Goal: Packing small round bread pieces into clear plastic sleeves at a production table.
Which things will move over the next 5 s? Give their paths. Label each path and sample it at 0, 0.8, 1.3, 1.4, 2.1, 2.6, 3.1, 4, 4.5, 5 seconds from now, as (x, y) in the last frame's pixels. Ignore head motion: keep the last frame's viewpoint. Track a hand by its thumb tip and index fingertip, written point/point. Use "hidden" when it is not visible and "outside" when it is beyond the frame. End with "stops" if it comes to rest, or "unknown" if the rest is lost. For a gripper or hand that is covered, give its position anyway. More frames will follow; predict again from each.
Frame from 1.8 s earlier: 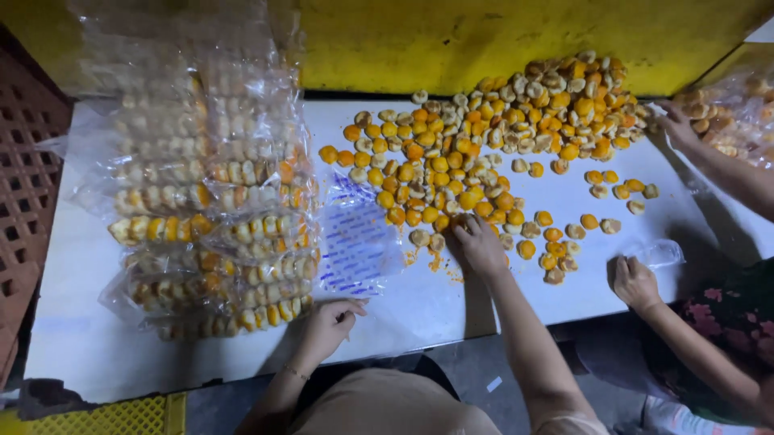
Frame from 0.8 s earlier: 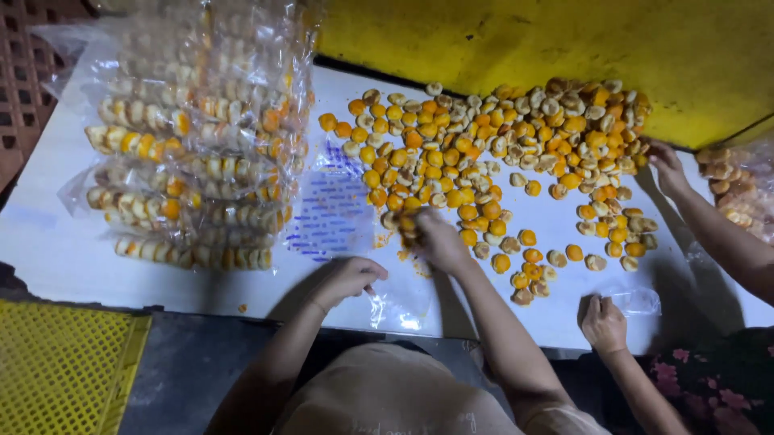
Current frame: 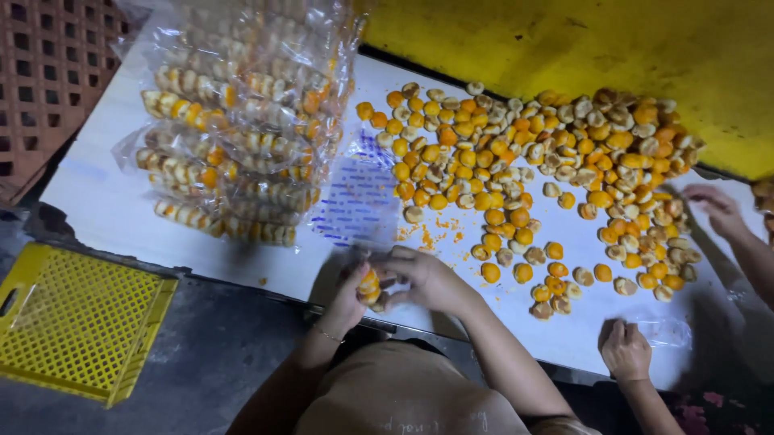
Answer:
clear plastic sleeve: (382, 290) (360, 253) (359, 238) (360, 242) (386, 225) (429, 220) (441, 253) (357, 241) (327, 247) (323, 247)
stack of round orange-topped bread pieces: (370, 288) (349, 254) (337, 239) (350, 246) (360, 241) (394, 239) (416, 250) (348, 246) (311, 248) (307, 249)
small round bread piece: (480, 253) (480, 253) (416, 241) (390, 230) (389, 242) (427, 239) (448, 257) (373, 264) (348, 272) (354, 279)
left hand: (363, 251)/(374, 249) (363, 208)/(361, 224) (345, 196)/(352, 208) (359, 204)/(368, 208) (359, 215)/(356, 207) (390, 217)/(378, 199) (384, 210)/(419, 210) (319, 194)/(357, 194) (314, 197)/(318, 213) (316, 198)/(318, 216)
right hand: (381, 300)/(374, 267) (363, 236)/(353, 230) (406, 238)/(419, 224) (385, 233)/(396, 221) (451, 223)/(412, 196) (508, 218)/(511, 197) (461, 293)/(449, 220) (360, 243)/(349, 218) (333, 281)/(334, 271) (337, 279)/(335, 270)

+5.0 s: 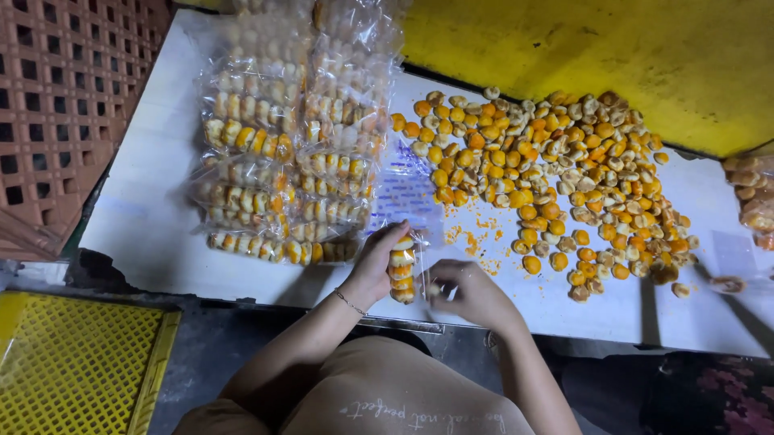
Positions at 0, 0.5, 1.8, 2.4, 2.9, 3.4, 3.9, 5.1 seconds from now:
clear plastic sleeve: (409, 263) (420, 270) (407, 239) (365, 269) (323, 280) stops
stack of round orange-topped bread pieces: (402, 268) (411, 278) (394, 247) (362, 269) (322, 280) stops
small round bread piece: (432, 290) (430, 241) hidden hidden hidden hidden hidden hidden
clear plastic sleeve: hidden hidden hidden hidden (423, 240) (417, 241) (481, 289) (478, 280)
left hand: (413, 218)/(413, 235) (424, 228)/(424, 236) (389, 200)/(387, 214) (336, 261)/(336, 256) (424, 255)/(419, 240) (417, 238)/(420, 237) (461, 263)/(457, 268) (445, 265)/(464, 260)
right hand: (430, 293)/(426, 284) (435, 249)/(443, 251) (455, 244)/(502, 210) (418, 281)/(402, 273) (442, 241)/(435, 240) (425, 251)/(422, 206) (485, 266)/(486, 274) (508, 211)/(531, 200)

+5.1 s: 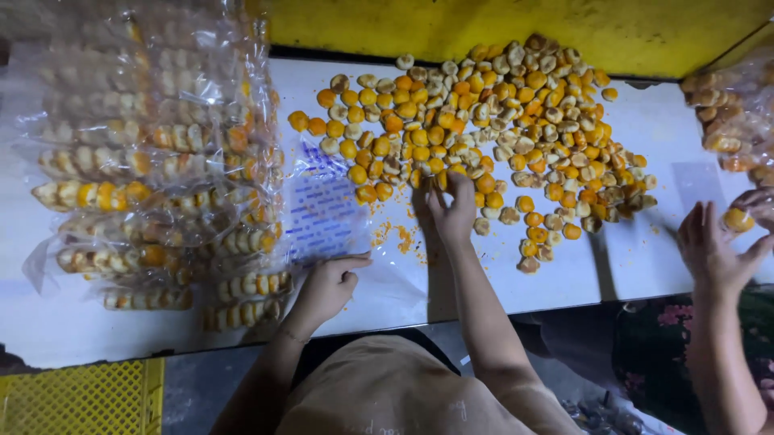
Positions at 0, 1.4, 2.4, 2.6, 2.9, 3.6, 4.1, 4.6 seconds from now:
clear plastic sleeve: (387, 284) (385, 263) (356, 262) (347, 275) (323, 284) (253, 277) (216, 261) (216, 261)
stack of round orange-topped bread pieces: (438, 180) (372, 278) (339, 270) (343, 280) (323, 286) (254, 278) (215, 260) (215, 260)
small round bread piece: hidden (468, 210) (424, 229) (351, 255) hidden hidden hidden hidden
clear plastic sleeve: hidden hidden hidden hidden hidden hidden (342, 243) (382, 255)
left hand: (348, 276)/(371, 265) (364, 248)/(376, 255) (324, 230)/(340, 241) (329, 232)/(346, 243) (313, 249)/(318, 252) (263, 270)/(248, 260) (344, 233)/(342, 232) (358, 233)/(361, 232)
right hand: (432, 190)/(451, 174) (466, 217)/(472, 207) (433, 234)/(436, 232) (360, 267)/(359, 257) (322, 300)/(305, 267) (358, 286)/(353, 262) (343, 246)/(326, 208) (369, 227)/(366, 226)

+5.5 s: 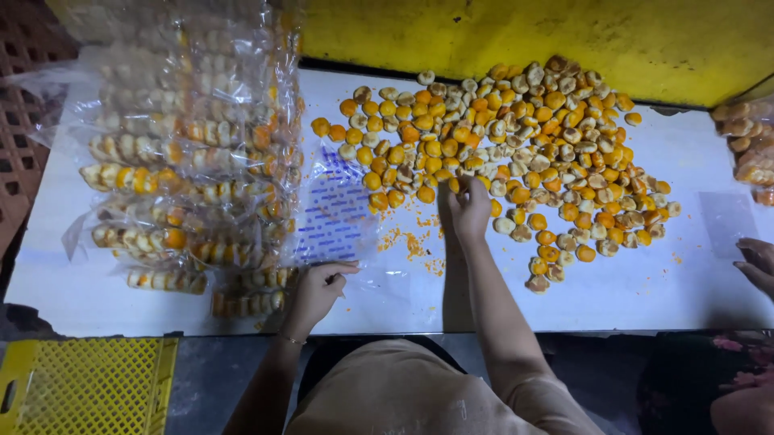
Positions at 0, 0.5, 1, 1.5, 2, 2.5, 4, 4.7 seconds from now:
clear plastic sleeve: (377, 286) (370, 296) (400, 301) (411, 308) (420, 303) (411, 316) (375, 262) (409, 272)
stack of round orange-topped bread pieces: (456, 186) (483, 209) (492, 216) (493, 194) (425, 247) (394, 227) (369, 270) (393, 280)
left hand: (337, 280)/(357, 271) (332, 277)/(353, 271) (394, 263)/(406, 260) (397, 265)/(411, 267) (402, 262)/(404, 259) (379, 284)/(391, 274) (372, 239)/(373, 232) (384, 246)/(398, 247)
right hand: (448, 193)/(458, 182) (467, 210)/(498, 201) (482, 228)/(506, 204) (476, 206)/(502, 183) (423, 258)/(425, 224) (394, 239)/(394, 215) (392, 249)/(394, 236) (470, 272)/(475, 261)

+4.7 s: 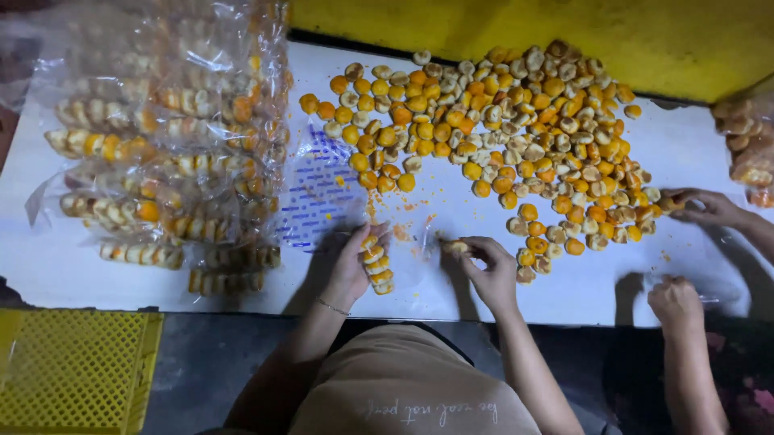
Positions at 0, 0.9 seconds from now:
clear plastic sleeve: (393, 256) (318, 287)
stack of round orange-topped bread pieces: (376, 263) (315, 300)
left hand: (368, 228)/(383, 230) (307, 286)/(306, 284)
right hand: (455, 258)/(460, 247) (348, 306)/(310, 280)

